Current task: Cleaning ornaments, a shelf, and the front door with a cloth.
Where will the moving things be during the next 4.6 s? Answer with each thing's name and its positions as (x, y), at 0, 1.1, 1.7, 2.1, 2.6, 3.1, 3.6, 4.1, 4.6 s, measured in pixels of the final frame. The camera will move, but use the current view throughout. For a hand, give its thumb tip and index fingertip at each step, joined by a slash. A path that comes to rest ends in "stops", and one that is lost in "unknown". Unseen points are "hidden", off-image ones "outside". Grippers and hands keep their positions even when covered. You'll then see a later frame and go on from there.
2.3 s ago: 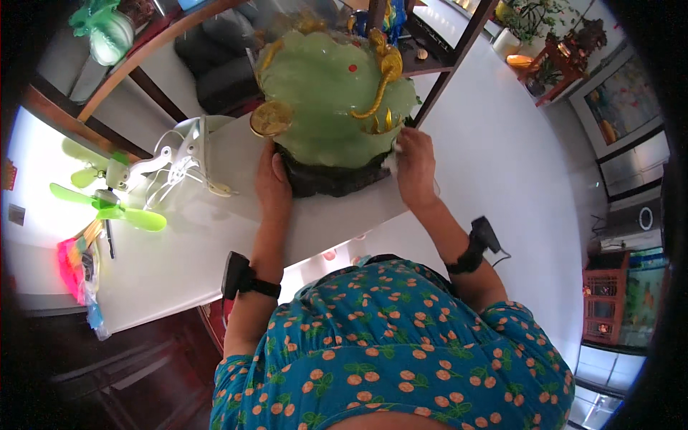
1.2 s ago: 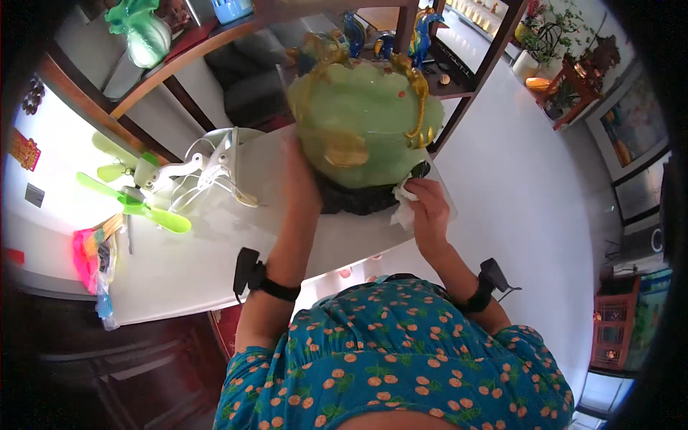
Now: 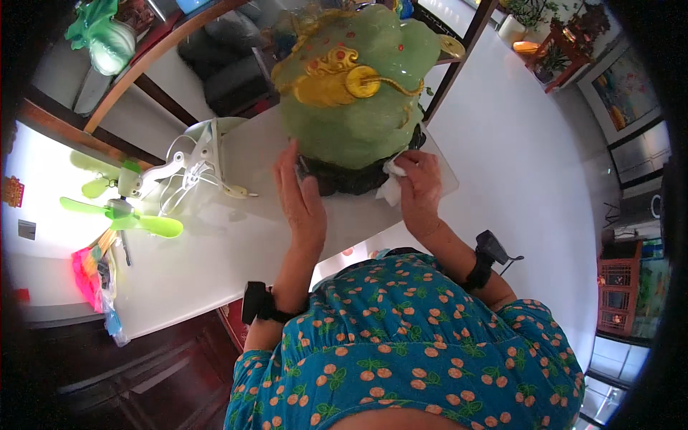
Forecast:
green jade ornament with gold decorations and black base: (353, 102) (350, 97) (359, 86) (345, 95) (356, 86) (351, 94) (345, 94) (349, 100) (351, 102)
white cloth: (391, 183) (406, 153) (304, 189) (333, 17) (309, 122) (357, 142) (419, 102) (418, 144) (411, 143)
left hand: (310, 175)/(294, 144) (338, 201)/(333, 161) (356, 211)/(359, 188) (367, 204)/(381, 169) (364, 206)/(373, 178) (361, 206)/(369, 176) (337, 190)/(329, 165) (305, 168)/(279, 139) (304, 162)/(276, 138)
right hand: (403, 173)/(400, 160) (416, 160)/(415, 129) (316, 193)/(299, 178) (357, 16)/outside (337, 153)/(320, 128) (369, 173)/(358, 150) (422, 127)/(424, 100) (429, 156)/(427, 138) (419, 161)/(413, 147)

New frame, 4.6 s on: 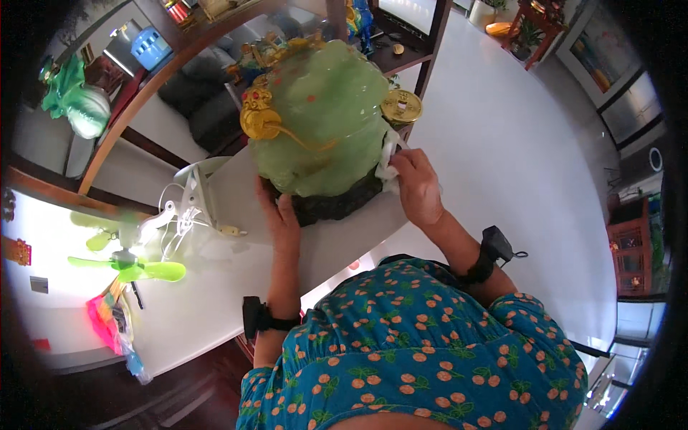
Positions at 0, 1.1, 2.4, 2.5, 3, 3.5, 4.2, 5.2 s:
white cloth: (389, 157) (377, 166) (372, 194) (362, 192) (293, 233) (264, 166) (294, 237) (311, 252)
left hand: (289, 192)/(258, 173) (255, 158)/(260, 137) (298, 201)/(264, 179) (298, 204)/(265, 181) (286, 260)/(291, 239) (268, 283)/(269, 261) stops
right hand: (400, 174)/(391, 161) (388, 181)/(379, 159) (377, 200)/(376, 178) (370, 201)/(365, 182) (309, 241)/(295, 232) (274, 182)/(265, 169) (307, 257)/(294, 236) (325, 278)/(310, 260)

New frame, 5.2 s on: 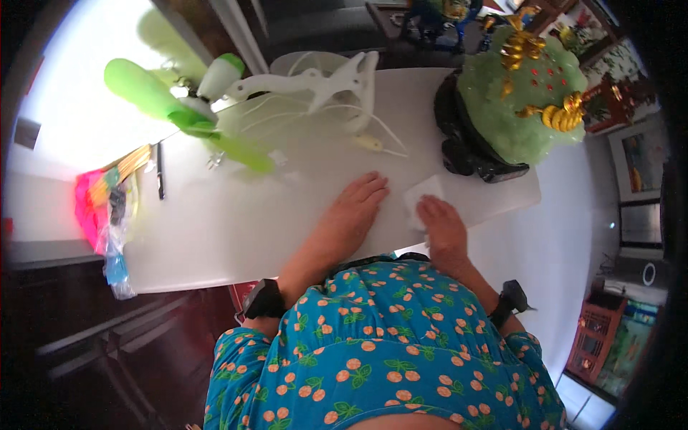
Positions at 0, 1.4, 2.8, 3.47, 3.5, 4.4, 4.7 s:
white cloth: (423, 199) (318, 138) (186, 137) (245, 177) (247, 172) (155, 250) (161, 241)
left hand: (371, 212)/(384, 190) (310, 149)/(307, 118) (190, 152)/(191, 126) (256, 201)/(256, 169) (258, 195)/(258, 163) (161, 261)/(149, 241) (164, 248)/(152, 232)
right hand: (425, 230)/(419, 206) (406, 207)/(400, 188) (411, 206)/(404, 187) (412, 203)/(404, 187) (414, 203)/(405, 187) (312, 223)/(286, 195) (310, 223)/(287, 195)

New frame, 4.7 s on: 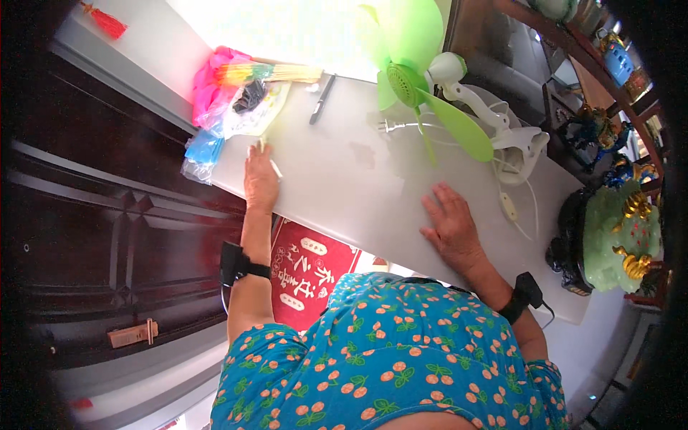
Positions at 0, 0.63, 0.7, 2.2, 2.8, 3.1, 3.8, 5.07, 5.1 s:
white cloth: (269, 157) (291, 158) (292, 156) (346, 165) (312, 114) (325, 103) (371, 136) (243, 148) (243, 148)
black pen: (323, 99) (323, 99) (323, 99) (323, 99) (320, 96) (334, 90) (340, 82) stops
left hand: (267, 165)/(265, 144) (294, 176)/(297, 153) (294, 172)/(298, 151) (343, 200)/(355, 173) (322, 136)/(326, 109) (328, 121)/(331, 98) (362, 162)/(377, 139) (252, 172)/(258, 150) (248, 168)/(252, 147)
right hand: (426, 233)/(428, 199) (421, 228)/(424, 196) (422, 226)/(425, 195) (451, 213)/(461, 181) (441, 214)/(453, 182) (438, 215)/(449, 182) (447, 217)/(453, 183) (454, 212)/(462, 182) (454, 212)/(462, 182)

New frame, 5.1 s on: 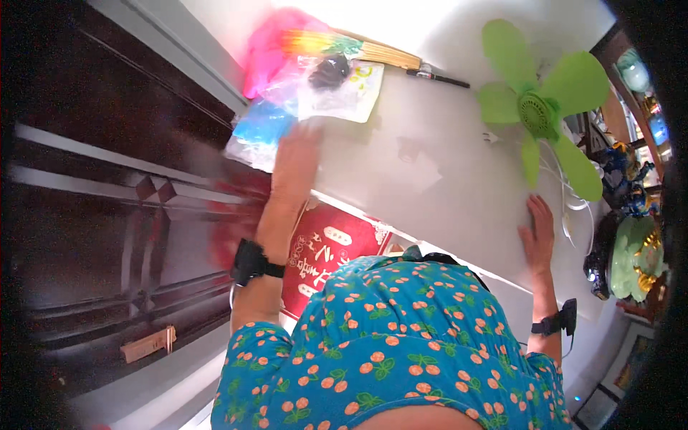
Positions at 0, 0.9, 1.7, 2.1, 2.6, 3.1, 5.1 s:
white cloth: (307, 129) (460, 182) (433, 172) (436, 163) (429, 189) (430, 196) (430, 164)
left hand: (313, 153)/(318, 128) (450, 206)/(468, 185) (424, 204)/(441, 182) (427, 193)/(444, 168) (432, 209)/(423, 174) (388, 206)/(394, 197) unknown
right hand: (522, 227)/(533, 201) (519, 225)/(528, 197) (510, 229)/(524, 201) (478, 219)/(492, 189) (434, 209)/(441, 185) (443, 202)/(443, 176) (427, 192)/(428, 176)

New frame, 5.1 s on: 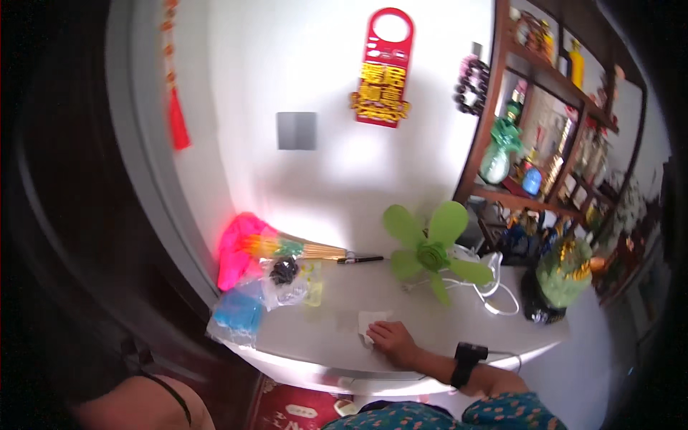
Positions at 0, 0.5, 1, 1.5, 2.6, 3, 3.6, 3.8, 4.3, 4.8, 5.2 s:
white cloth: (373, 325) (484, 84) (448, 108) (418, 124) (340, 32) (272, 73) (234, 117) (225, 129) (217, 216) (189, 222) (195, 194)
right hand: (378, 344)/(374, 333) (493, 109)/(487, 88) (452, 130)/(448, 116) (428, 133)/(427, 129) (351, 46)/(350, 43) (284, 77)/(280, 77) (218, 92)/(220, 90) (224, 143)/(224, 141) (217, 208)/(217, 204) (189, 199)/(193, 191) (190, 214)/(196, 202)

